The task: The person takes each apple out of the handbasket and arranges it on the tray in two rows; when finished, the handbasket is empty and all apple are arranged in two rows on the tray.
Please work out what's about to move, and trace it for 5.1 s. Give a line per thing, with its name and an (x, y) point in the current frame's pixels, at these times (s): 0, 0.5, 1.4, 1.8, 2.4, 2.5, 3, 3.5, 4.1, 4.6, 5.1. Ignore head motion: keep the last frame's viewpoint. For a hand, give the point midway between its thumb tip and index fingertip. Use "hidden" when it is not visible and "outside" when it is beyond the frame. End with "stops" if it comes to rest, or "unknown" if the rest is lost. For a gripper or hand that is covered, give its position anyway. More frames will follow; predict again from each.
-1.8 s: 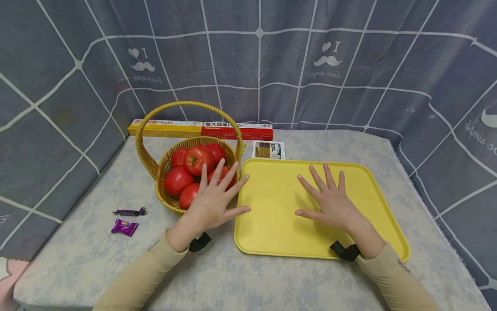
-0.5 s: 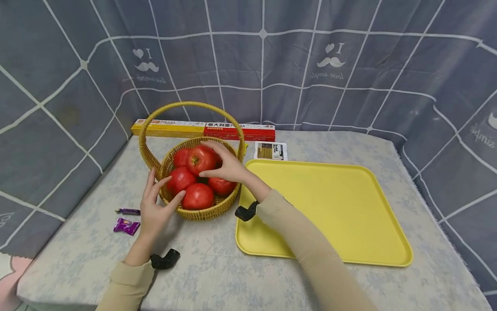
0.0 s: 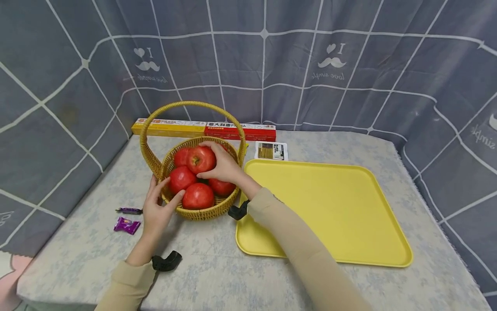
red apple: (202, 160) (225, 166) (260, 164) (259, 166) stops
red apple: (222, 185) (222, 185) (222, 185) (222, 185) (222, 185) (222, 185) (222, 185) (222, 182) (221, 183) (217, 179) (260, 162)
right hand: (196, 159) (221, 162) (259, 158) (256, 160) (258, 144) (252, 147) (216, 170) (207, 180) (207, 182) (206, 182) (252, 160)

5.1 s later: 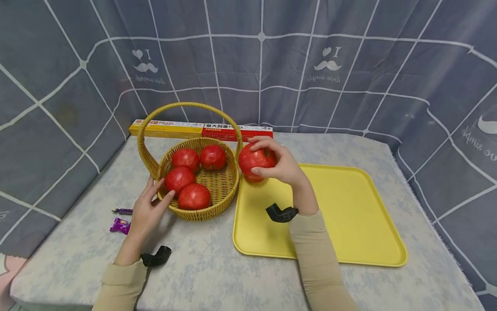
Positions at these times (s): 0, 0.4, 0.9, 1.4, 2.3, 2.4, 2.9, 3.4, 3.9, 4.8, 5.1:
red apple: (256, 162) (299, 154) (302, 164) (302, 167) stops
red apple: (194, 197) (194, 197) (194, 197) (194, 197) (194, 197) (194, 197) (194, 197) (194, 197) (194, 197) (204, 184) (237, 164)
right hand: (248, 161) (292, 147) (294, 156) (294, 158) (291, 137) (283, 137) (215, 170) (194, 190) (186, 192) (197, 177) (234, 154)

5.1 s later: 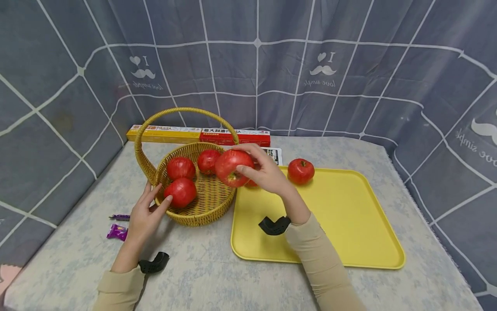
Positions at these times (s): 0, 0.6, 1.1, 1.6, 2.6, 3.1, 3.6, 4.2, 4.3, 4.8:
red apple: (235, 168) (311, 145) (336, 157) (344, 172) (352, 173) stops
right hand: (232, 158) (316, 132) (345, 146) (356, 159) (327, 127) (231, 155) (193, 181) (176, 188) (176, 188) (180, 200)

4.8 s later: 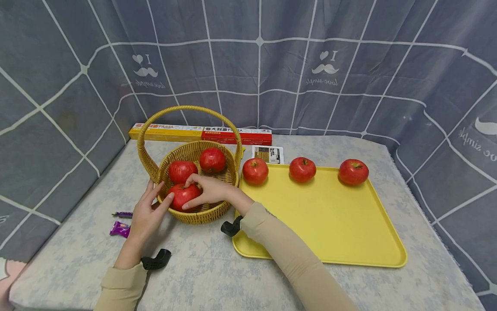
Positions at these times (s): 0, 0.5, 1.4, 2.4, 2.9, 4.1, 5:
red apple: (185, 196) (191, 195) (249, 208) (250, 226) stops
red apple: (213, 160) (213, 160) (213, 160) (213, 160) (213, 160) (203, 166) (205, 176)
right hand: (182, 198) (188, 198) (247, 210) (222, 184) (186, 150) (197, 170) (196, 177)

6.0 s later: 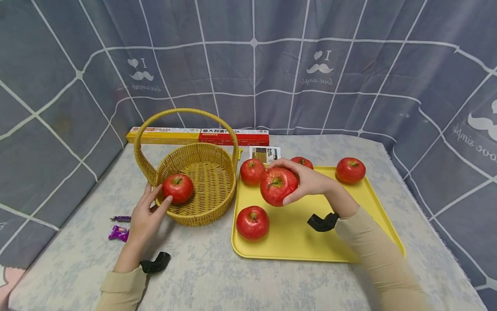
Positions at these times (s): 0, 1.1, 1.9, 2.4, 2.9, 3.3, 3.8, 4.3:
red apple: (279, 187) (308, 218) stops
red apple: (178, 188) (178, 188) (178, 188) (178, 188) (178, 188) (168, 187) (172, 197) (181, 202)
right hand: (272, 185) (304, 217) (235, 144) (184, 150) (176, 173) (174, 183) (175, 193) (185, 197)

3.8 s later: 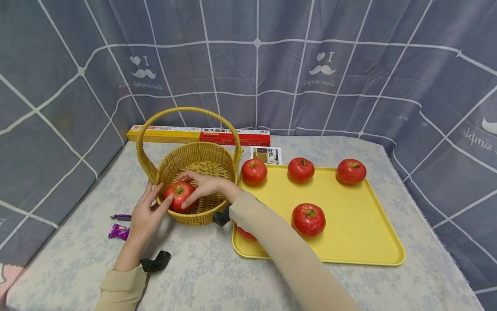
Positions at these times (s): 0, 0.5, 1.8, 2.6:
red apple: (180, 196) (190, 201) (235, 176) (364, 201)
right hand: (176, 192) (187, 196) (230, 177) (361, 200)

